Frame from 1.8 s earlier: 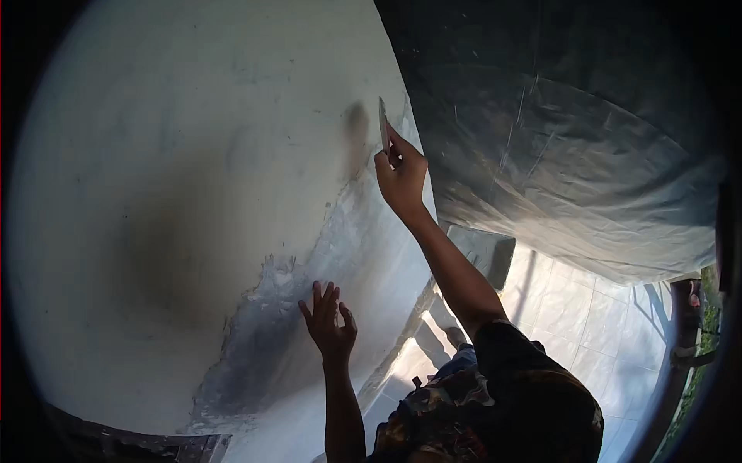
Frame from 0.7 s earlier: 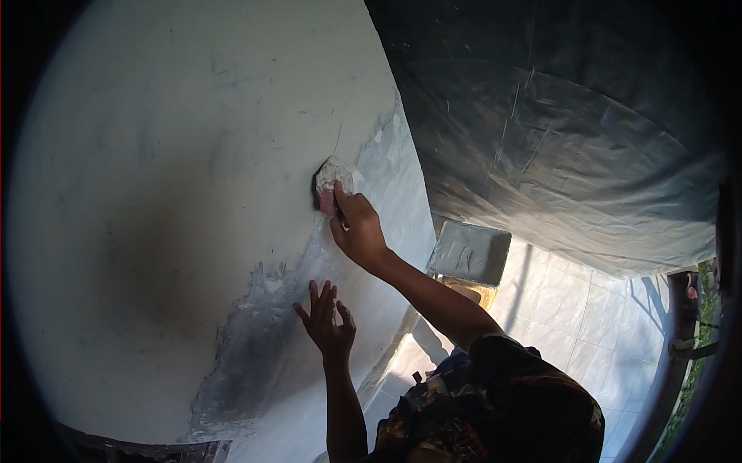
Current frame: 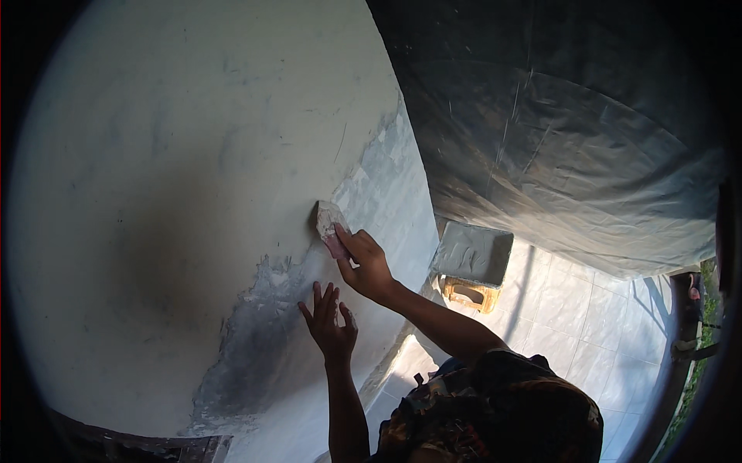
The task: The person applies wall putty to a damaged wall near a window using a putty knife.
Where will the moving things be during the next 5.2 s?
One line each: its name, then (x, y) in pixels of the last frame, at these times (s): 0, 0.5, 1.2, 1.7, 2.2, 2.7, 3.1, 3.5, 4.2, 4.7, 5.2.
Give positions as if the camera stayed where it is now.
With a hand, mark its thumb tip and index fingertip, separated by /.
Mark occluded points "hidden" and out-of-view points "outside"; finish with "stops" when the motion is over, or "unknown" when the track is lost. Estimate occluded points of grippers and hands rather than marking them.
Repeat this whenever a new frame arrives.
pink putty scraper: (332, 227) (350, 143) (361, 210) (357, 200) (343, 221) (340, 225) (368, 129) (364, 248) (459, 211) (485, 250) (463, 262)
right hand: (341, 253)/(338, 222) (359, 171)/(355, 141) (368, 231)/(364, 207) (363, 222)/(360, 198) (355, 246)/(350, 217) (352, 248)/(345, 223) (370, 162)/(371, 136) (372, 272)/(362, 262) (467, 219)/(460, 214) (490, 251)/(486, 251) (467, 263)/(468, 264)

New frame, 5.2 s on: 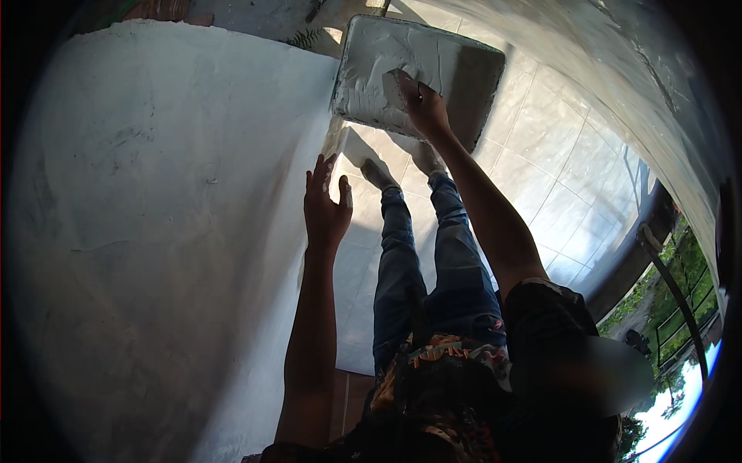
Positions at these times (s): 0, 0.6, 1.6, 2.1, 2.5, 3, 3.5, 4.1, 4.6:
pink putty scraper: (398, 89) (383, 56) (381, 102) (396, 156) (324, 337) (338, 446) (358, 452) outside (266, 462)
left hand: (344, 176)/(335, 155) (372, 182)/(366, 160) (349, 209)/(337, 189) (312, 277)/(279, 255) (267, 400)/(233, 412) (276, 462)/outside outside (286, 462)/outside outside
right hand: (407, 93)/(407, 91) (401, 56)/(390, 50) (394, 96)/(379, 91) (426, 167)/(385, 133) (355, 345)/(320, 324) (360, 446)/(340, 446) (373, 447)/(362, 449) (340, 459)/(334, 461) (275, 458)/(269, 459)

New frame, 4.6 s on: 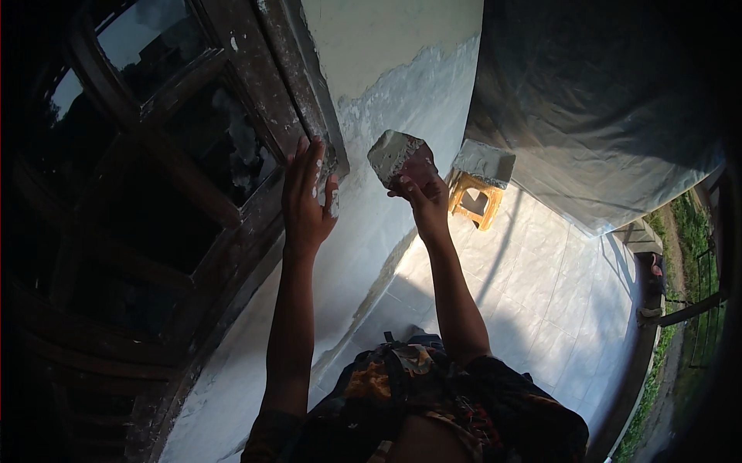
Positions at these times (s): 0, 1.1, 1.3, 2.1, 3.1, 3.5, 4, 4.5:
pink putty scraper: (401, 160) (346, 141) (359, 158) (348, 140) (365, 161) (394, 123) (365, 167) (354, 185)
left hand: (333, 174)/(321, 140) (318, 207)/(314, 170) (318, 210)/(311, 175) (336, 214)/(329, 182) (337, 226)/(325, 195) (337, 226)/(326, 194) (338, 227)/(327, 194) (331, 223)/(323, 193)
right hand: (402, 179)/(401, 168) (348, 160)/(348, 136) (360, 177)/(362, 153) (351, 162)/(351, 136) (375, 179)/(367, 159) (390, 145)/(386, 135) (363, 184)/(364, 156) (361, 200)/(357, 177)

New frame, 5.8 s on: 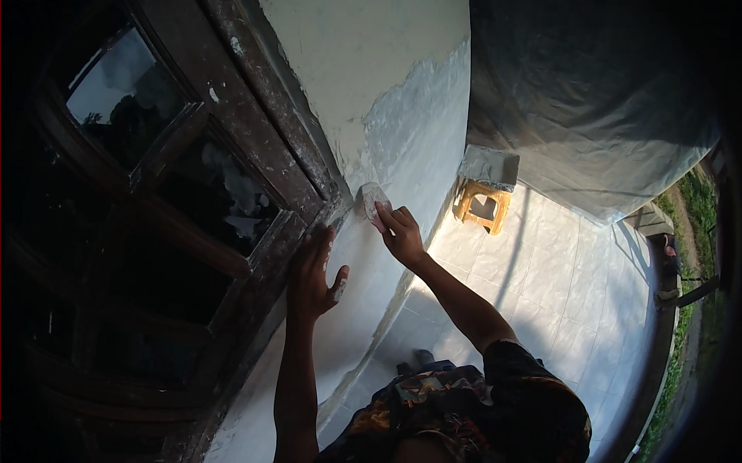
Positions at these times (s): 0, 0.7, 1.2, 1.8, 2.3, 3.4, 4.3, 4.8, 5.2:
pink putty scraper: (374, 205) (382, 163) (367, 180) (365, 147) (360, 173) (353, 181) (363, 176) (338, 185) (351, 152)
left hand: (345, 265)/(328, 230) (344, 259)/(316, 223) (342, 258)/(315, 223) (340, 256)/(315, 221) (335, 257)/(312, 222) (327, 258)/(309, 225) stops
right hand: (377, 217)/(374, 195) (384, 178)/(383, 158) (370, 195)/(369, 172) (366, 178)/(365, 147) (359, 200)/(361, 168) (356, 204)/(357, 175) (386, 190)/(375, 176) (355, 196)/(347, 189) (370, 158)/(365, 154)

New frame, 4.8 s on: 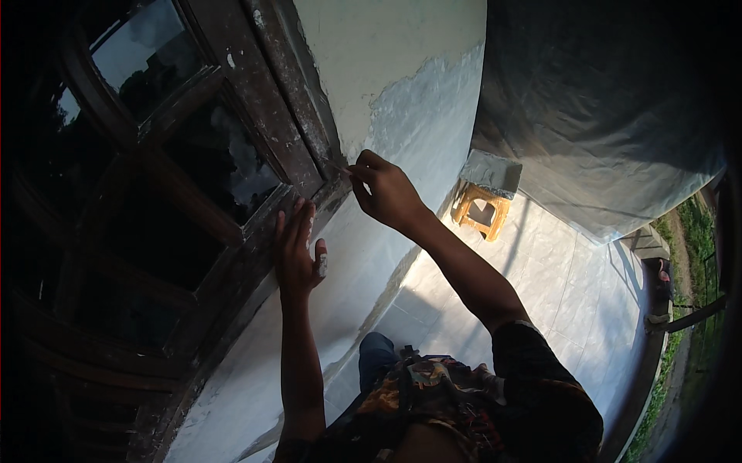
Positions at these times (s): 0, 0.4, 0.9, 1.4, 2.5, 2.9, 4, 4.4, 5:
pink putty scraper: (341, 168) (357, 135) (384, 154) (371, 151) (354, 184) (352, 158) (349, 162) (366, 135) (366, 126)
right hand: (357, 180)/(349, 172) (375, 144)/(370, 139) (404, 175)/(395, 154) (383, 158)/(372, 154) (350, 206)/(353, 183) (347, 185)/(353, 155) (345, 186)/(349, 159) (362, 163)/(370, 137) (364, 156)/(372, 129)

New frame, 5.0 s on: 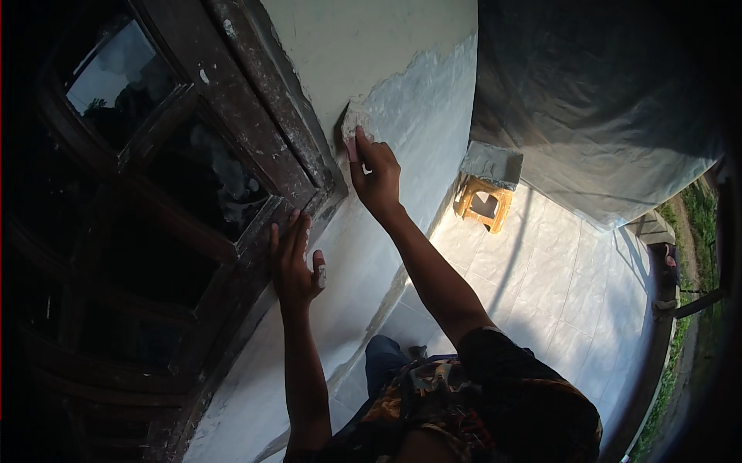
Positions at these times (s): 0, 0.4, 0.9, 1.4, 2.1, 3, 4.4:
pink putty scraper: (355, 128) (353, 165) (357, 149) (351, 120) (328, 212) (300, 174) (374, 133)
left hand: (320, 250)/(305, 218) (318, 250)/(305, 219) (319, 251)/(307, 219) (319, 250)/(306, 219) (309, 259)/(298, 229) (306, 267)/(299, 237) (313, 257)/(306, 228)
right hand: (355, 160)/(361, 131) (352, 190)/(354, 164) (359, 173)/(355, 147) (357, 151)/(359, 123) (329, 224)/(333, 200) (303, 203)/(307, 166) (366, 165)/(373, 132)

